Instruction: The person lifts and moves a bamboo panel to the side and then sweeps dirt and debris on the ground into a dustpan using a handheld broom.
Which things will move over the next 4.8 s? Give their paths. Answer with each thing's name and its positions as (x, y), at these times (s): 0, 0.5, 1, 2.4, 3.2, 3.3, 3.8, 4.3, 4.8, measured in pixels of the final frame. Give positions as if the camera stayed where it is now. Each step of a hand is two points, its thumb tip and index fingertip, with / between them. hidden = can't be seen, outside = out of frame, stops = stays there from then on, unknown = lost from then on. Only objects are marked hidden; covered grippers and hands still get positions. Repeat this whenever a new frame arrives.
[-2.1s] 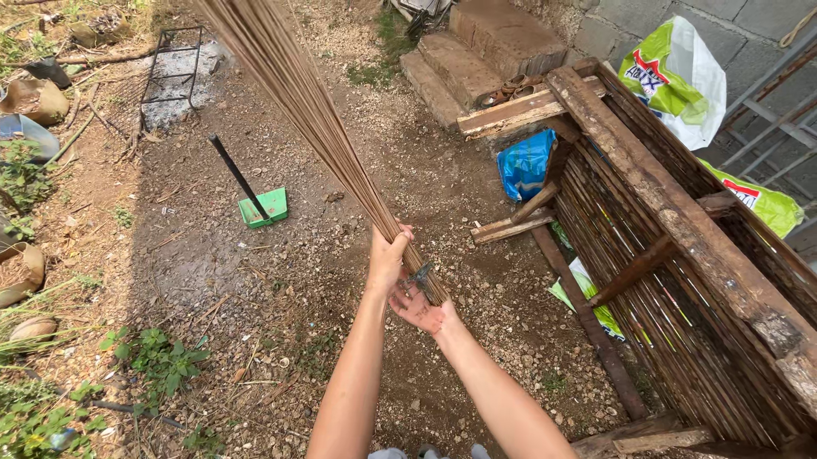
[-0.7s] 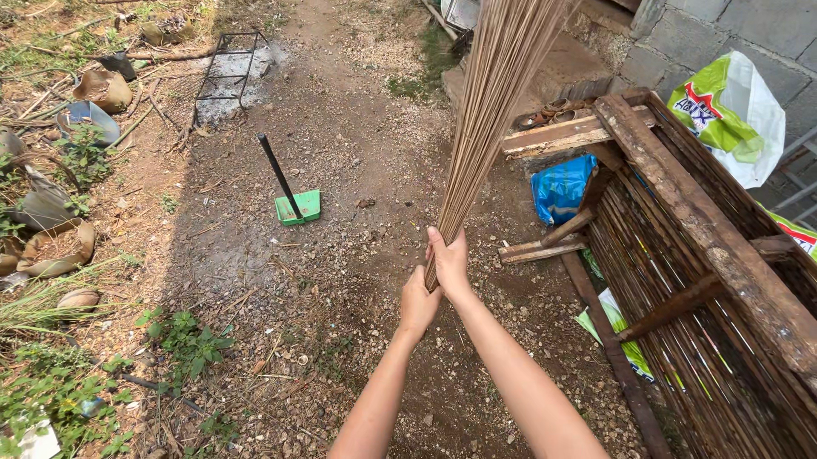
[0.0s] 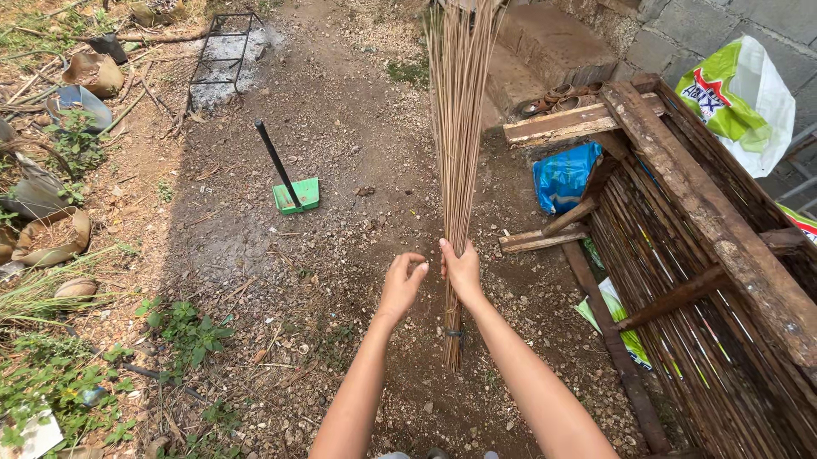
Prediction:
stick broom: (458, 179) (406, 202) (423, 215) (429, 193) (419, 206) (420, 207) (404, 201) (402, 153) (366, 138)
single thin broom bristle: hidden (382, 209) (345, 228) hidden hidden hidden hidden hidden hidden
left hand: (425, 266)/(421, 260) (380, 196)/(379, 197) (311, 201)/(311, 205) (334, 232)/(323, 236) (412, 249)/(412, 243) (414, 249)/(413, 244) (415, 242)/(410, 234) (434, 271)/(426, 263) (423, 223)/(415, 216)
right hand: (442, 242)/(446, 247) (420, 277)/(428, 273) (419, 277)/(430, 273) (436, 255)/(431, 251) (449, 244)/(454, 235) (452, 242)/(456, 234) (442, 242)/(445, 231) (434, 219)/(425, 208) (450, 269)/(414, 269)

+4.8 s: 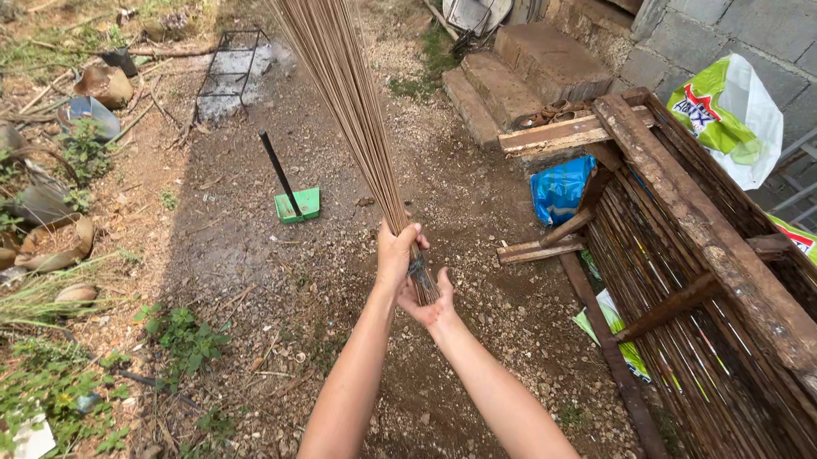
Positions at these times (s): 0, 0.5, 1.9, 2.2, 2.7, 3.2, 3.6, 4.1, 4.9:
stick broom: (366, 147) (318, 183) (353, 173) (390, 186) (450, 216) (486, 249) (382, 221) (406, 249) (453, 244)
left hand: (417, 229)/(410, 222) (397, 272)/(393, 272) (377, 248)/(371, 247) (411, 233)/(409, 232) (467, 256)/(461, 255) (490, 275)/(482, 276) (432, 255)/(412, 250) (405, 269)/(389, 269) (444, 267)/(440, 262)
right hand: (446, 277)/(411, 276) (429, 294)/(401, 289) (383, 246)/(381, 249) (411, 213)/(409, 213) (472, 150)/(478, 141) (474, 138)/(481, 133) (478, 140)/(485, 137) (505, 138)/(506, 139) (494, 138)/(498, 138)

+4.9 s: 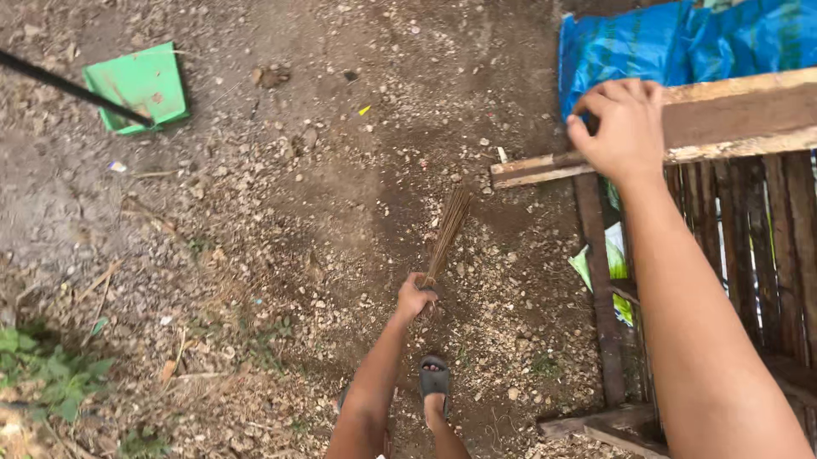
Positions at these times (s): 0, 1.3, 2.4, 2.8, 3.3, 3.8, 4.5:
stick broom: (444, 240) (456, 147) (464, 270) (401, 217) (469, 277) (419, 211) (316, 178)
left hand: (433, 290)/(425, 270) (479, 217)/(470, 210) (452, 345)/(449, 328) (411, 282)/(397, 262) (449, 341)/(442, 319) (438, 278)/(422, 262) (318, 248)/(305, 233)
right hand: (575, 122)/(584, 122) (562, 147)/(577, 135) (589, 134)/(598, 130) (594, 132)/(597, 131) (596, 130)/(598, 131) (597, 133)/(604, 132) (614, 129)/(619, 130)

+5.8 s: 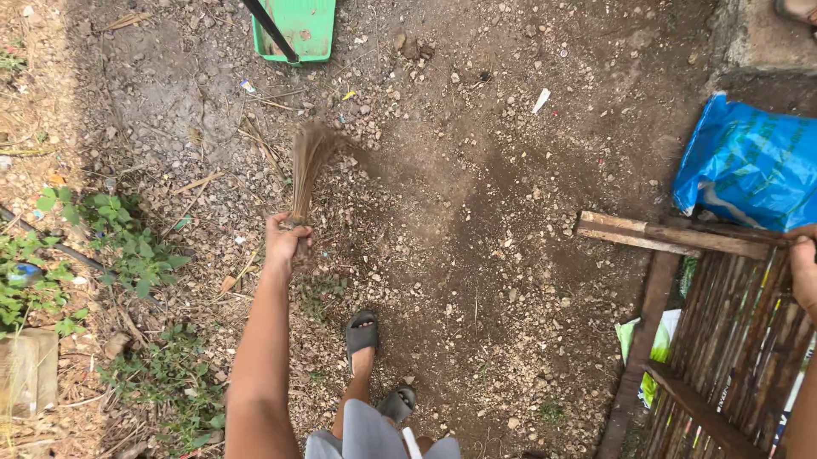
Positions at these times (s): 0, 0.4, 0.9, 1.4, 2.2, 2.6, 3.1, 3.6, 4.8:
stick broom: (304, 182) (341, 151) (444, 149) (493, 160) (483, 104) (459, 114) (399, 109) (295, 135) (247, 141)
green dustpan with long black handle: (292, 29) (292, 29) (292, 29) (292, 29) (292, 29) (292, 29) (292, 29) outside (215, 0)
left hand: (310, 229)/(296, 217) (371, 222)/(346, 204) (450, 224)/(441, 210) (492, 195)/(482, 185) (491, 155)/(477, 144) (454, 157)/(436, 146) (417, 162)/(410, 171) (336, 212)/(319, 212) (294, 116)/(295, 133)
right hand: (795, 234)/(782, 235) (788, 242)/(775, 241) (718, 232)/(731, 232) (542, 186)/(551, 180) (575, 196)/(571, 197) (567, 182)/(564, 184) (477, 96)/(473, 93) outside outside

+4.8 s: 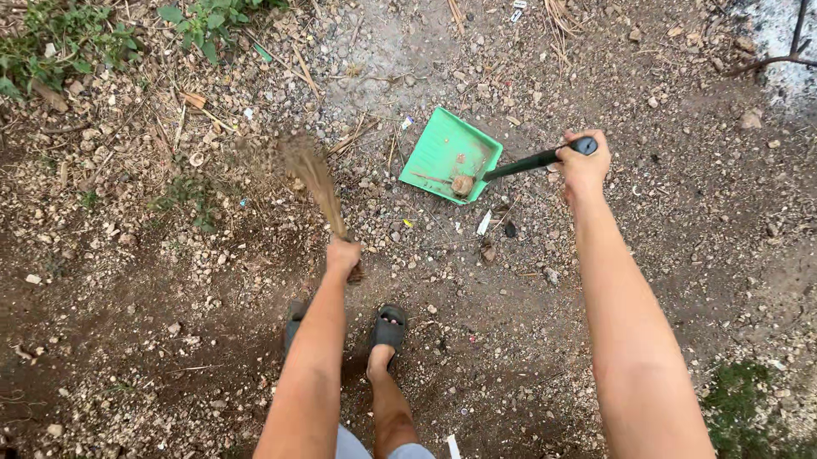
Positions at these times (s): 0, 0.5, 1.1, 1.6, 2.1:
stick broom: (323, 198) (329, 209) (435, 239) (398, 231) (290, 174)
green dustpan with long black handle: (454, 158) (483, 163) (487, 167) (475, 171) (474, 168)
left hand: (355, 246)/(341, 243) (349, 278)/(331, 255) (414, 321)/(403, 291) (404, 291)/(393, 270) (315, 232)/(294, 216)
right hand: (556, 153)/(573, 140) (528, 159)/(536, 148) (537, 167)/(545, 156) (541, 170)/(549, 159) (555, 168)/(563, 157)

